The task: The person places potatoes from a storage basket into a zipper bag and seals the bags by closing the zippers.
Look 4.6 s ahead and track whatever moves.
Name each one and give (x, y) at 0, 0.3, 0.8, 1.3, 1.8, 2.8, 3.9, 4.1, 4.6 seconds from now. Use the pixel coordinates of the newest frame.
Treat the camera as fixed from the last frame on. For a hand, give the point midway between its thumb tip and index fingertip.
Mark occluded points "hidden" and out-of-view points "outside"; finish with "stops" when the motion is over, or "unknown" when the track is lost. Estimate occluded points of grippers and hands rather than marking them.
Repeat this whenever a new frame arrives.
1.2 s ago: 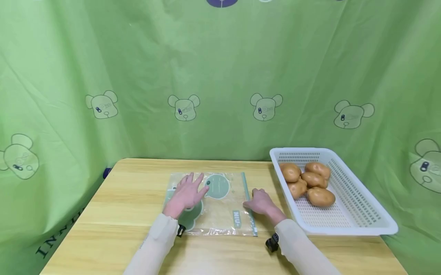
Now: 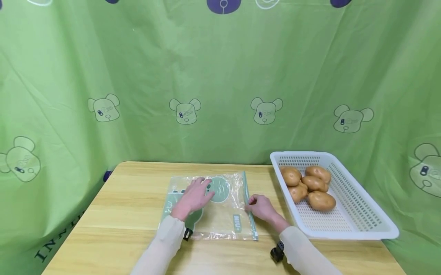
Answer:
clear zipper bag with green print: (209, 205) (207, 206) (206, 206) (203, 207) (202, 207) (198, 207) (200, 203) stops
left hand: (225, 184) (235, 184) (243, 187) (247, 185) (244, 187) (241, 186) (235, 186) (233, 185) (230, 183)
right hand: (257, 205) (257, 204) (254, 203) (251, 204) (248, 205) (244, 200) (251, 195) stops

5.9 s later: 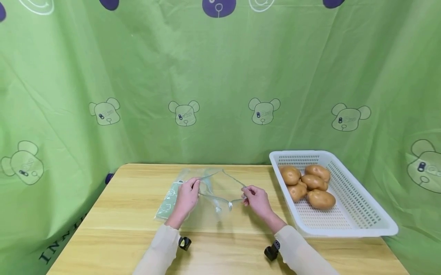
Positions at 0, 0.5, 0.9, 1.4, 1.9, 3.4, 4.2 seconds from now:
right hand: (253, 190) (253, 189) (254, 188) (251, 191) (249, 188) (290, 164) (298, 167)

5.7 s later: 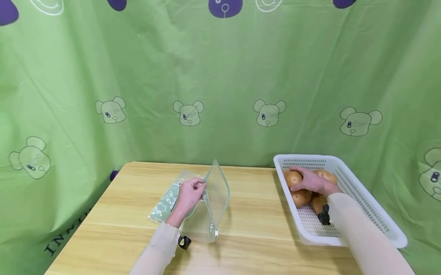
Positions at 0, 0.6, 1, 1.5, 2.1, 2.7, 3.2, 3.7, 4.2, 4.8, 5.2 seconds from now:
brown potato: (294, 179) (297, 174) (298, 168) (288, 172) (275, 176) (256, 182) (240, 188) (230, 191) (230, 192) (231, 195) (228, 196)
right hand: (299, 177) (304, 172) (304, 168) unknown

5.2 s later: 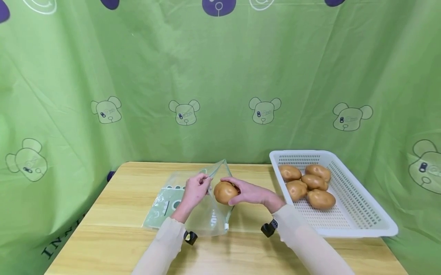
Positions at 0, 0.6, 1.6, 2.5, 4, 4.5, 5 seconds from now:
brown potato: (226, 192) (222, 194) (209, 203) stops
right hand: (235, 189) (234, 190) (233, 186) (256, 172) (301, 179) (301, 184) (300, 187)

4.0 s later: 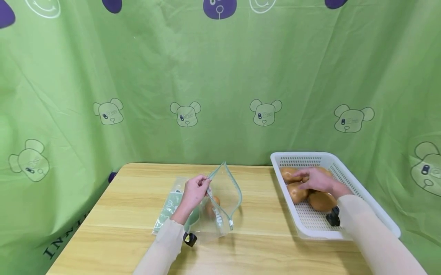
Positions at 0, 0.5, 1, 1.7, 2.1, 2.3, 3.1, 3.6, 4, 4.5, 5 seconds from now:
brown potato: (298, 192) (297, 192) (297, 192) (296, 193) (295, 194) (295, 194) (296, 193) (298, 190) (298, 185) (296, 181) (289, 180)
right hand: (303, 181) (303, 186) (302, 189) (301, 191) (301, 192) (302, 192) (301, 192) (304, 189) (306, 184) (302, 181) (295, 178)

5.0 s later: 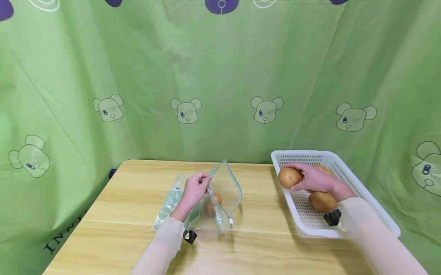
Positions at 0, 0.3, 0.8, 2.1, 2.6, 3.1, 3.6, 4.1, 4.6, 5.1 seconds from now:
brown potato: (290, 178) (281, 178) (263, 179) (230, 186) (227, 187) (224, 187) (224, 188) (222, 188) (221, 187) (214, 188)
right hand: (295, 177) (288, 177) (270, 178) (239, 183) (236, 184) (236, 185) (233, 185) stops

